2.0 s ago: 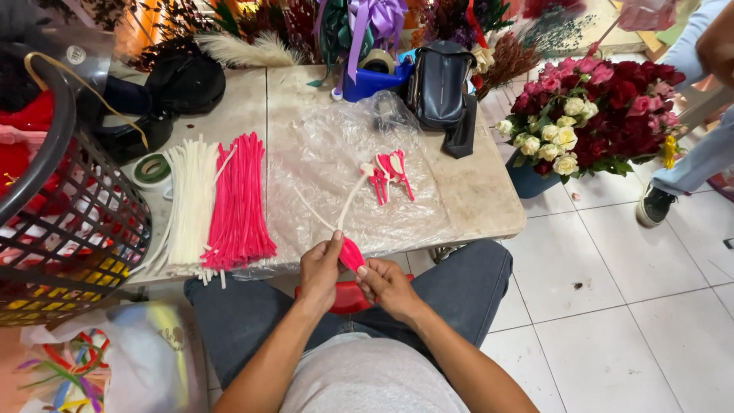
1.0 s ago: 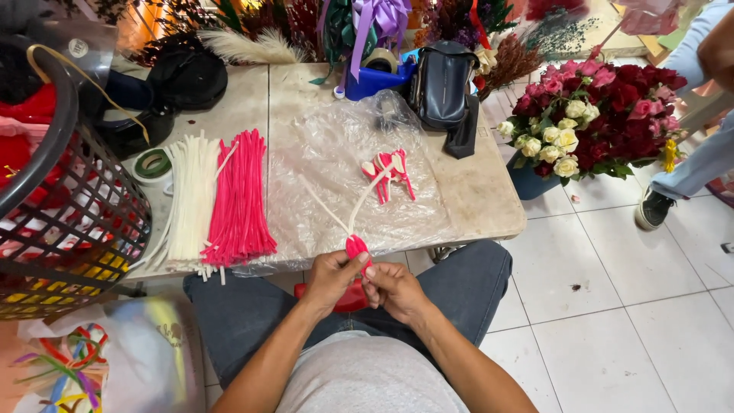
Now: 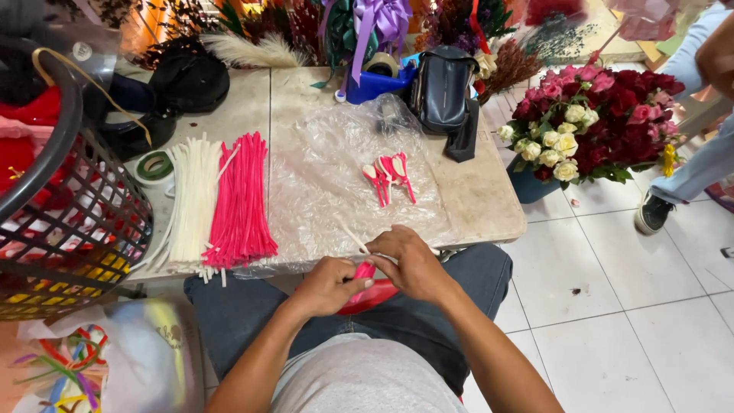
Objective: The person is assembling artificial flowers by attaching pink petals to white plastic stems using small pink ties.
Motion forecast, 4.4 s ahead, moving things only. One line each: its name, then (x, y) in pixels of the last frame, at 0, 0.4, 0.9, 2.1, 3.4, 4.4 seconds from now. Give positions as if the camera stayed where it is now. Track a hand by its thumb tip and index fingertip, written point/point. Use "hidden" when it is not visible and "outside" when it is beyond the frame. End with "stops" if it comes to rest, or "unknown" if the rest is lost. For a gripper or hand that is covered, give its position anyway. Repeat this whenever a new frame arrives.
left hand: (368, 283)/(352, 292) (367, 284)/(351, 295) (368, 280)/(353, 295) (376, 268)/(363, 289) stops
right hand: (367, 258)/(365, 255) (367, 260)/(353, 251) (369, 261)/(361, 255) (387, 237)/(380, 240) (378, 250)/(361, 248) (372, 248)/(370, 249)

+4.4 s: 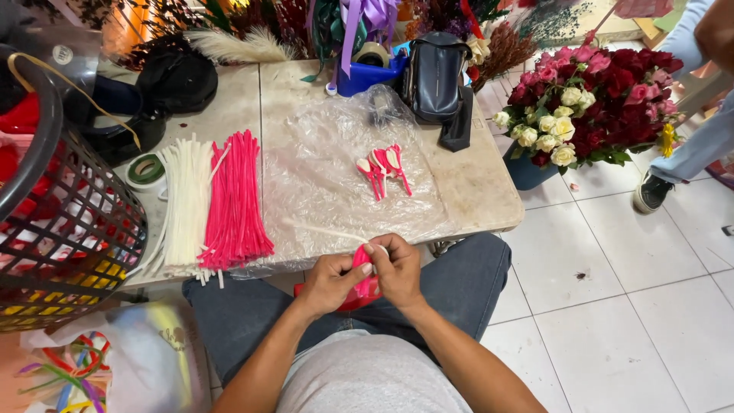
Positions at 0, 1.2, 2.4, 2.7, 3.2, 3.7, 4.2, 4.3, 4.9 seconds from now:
pink pipe-cleaner petal with white stem: (361, 259) (357, 249) (347, 240) (358, 254) (359, 266) (368, 279) (371, 282) (370, 281) (374, 276)
left hand: (368, 265)/(359, 286) (366, 253)/(356, 276) (359, 241)/(356, 265) (364, 260)/(354, 279) (363, 257)/(366, 259) (358, 268)/(362, 273) (356, 273)/(360, 275) (355, 272)/(362, 276) (361, 269)/(366, 269)
right hand: (368, 244)/(366, 245) (368, 247)/(356, 240) (354, 260)/(352, 262) (360, 249)/(358, 247) (366, 254)/(366, 256) (371, 260)/(379, 270) (374, 259)/(383, 273) (375, 259)/(384, 273) (370, 254)/(372, 258)

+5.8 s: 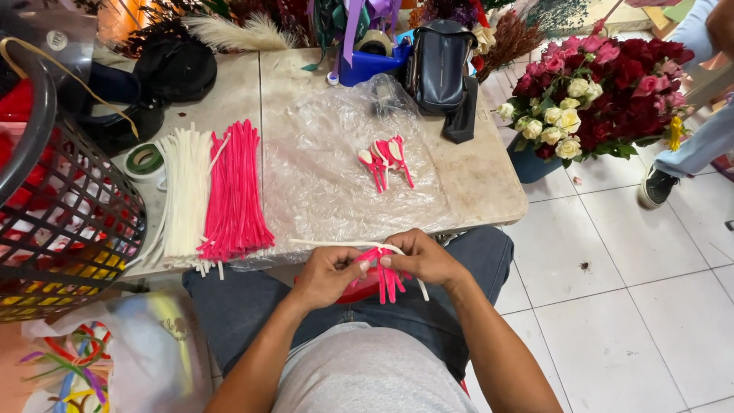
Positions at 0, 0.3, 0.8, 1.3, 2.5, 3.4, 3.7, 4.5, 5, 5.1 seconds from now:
pink pipe-cleaner petal with white stem: (380, 265) (378, 263) (380, 258) (377, 260) (374, 252) stops
left hand: (369, 263)/(370, 266) (371, 264)/(374, 267) (368, 260)/(374, 257) (367, 259)/(368, 257) (380, 268)/(378, 262) (368, 270)/(367, 278) stops
right hand: (382, 264)/(385, 266) (375, 259)/(379, 262) (375, 239)/(378, 248) (375, 240)/(380, 253) (373, 234)/(379, 246) (378, 235)/(382, 247) (377, 246)/(384, 249) (375, 239)/(378, 242) (368, 254)/(373, 249) (367, 255)/(373, 251)

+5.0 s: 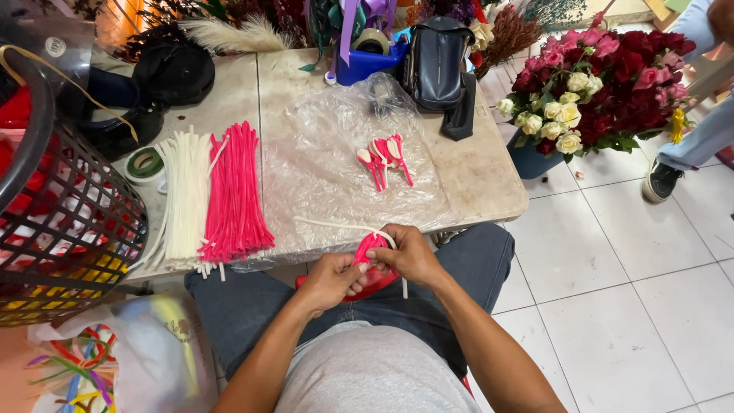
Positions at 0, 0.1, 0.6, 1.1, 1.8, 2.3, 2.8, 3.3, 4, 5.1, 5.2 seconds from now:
pink pipe-cleaner petal with white stem: (372, 249) (370, 249) (373, 252) (368, 253) (359, 259) (359, 258) (361, 253) (362, 253) (361, 251) stops
left hand: (366, 265)/(366, 275) (369, 267)/(368, 277) (373, 268)/(369, 286) (366, 264)/(359, 285) (358, 247)/(361, 246) (362, 246)/(361, 244) (361, 253)/(364, 251) (365, 259)/(365, 261) (369, 264)/(370, 268) (363, 259)/(367, 268) (362, 258)/(366, 266)
right hand: (368, 253)/(373, 248) (367, 254)/(373, 250) (374, 226)/(374, 244) (375, 245)/(378, 247) (370, 252)/(370, 255) (363, 259)/(367, 262) (368, 251)/(371, 255) (367, 250)/(370, 255) (361, 253)/(365, 257) (381, 231)/(369, 235) (380, 231)/(370, 233)

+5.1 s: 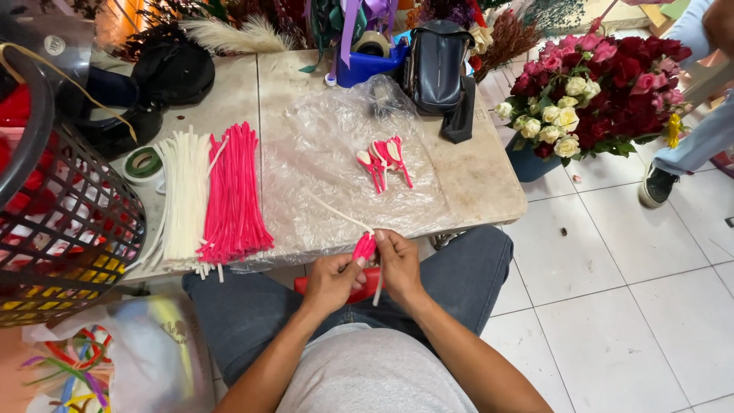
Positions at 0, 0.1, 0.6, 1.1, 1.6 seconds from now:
pink pipe-cleaner petal with white stem: (364, 248) (363, 247) (358, 242) (357, 237) (351, 229)
left hand: (362, 260)/(366, 269) (361, 259)/(365, 267) (357, 255)/(361, 263) (362, 249)/(366, 252) (356, 240)/(358, 256)
right hand: (380, 232)/(369, 236) (380, 232)/(370, 234) (372, 235)/(368, 234) (368, 240)/(363, 230) (361, 247)/(362, 245)

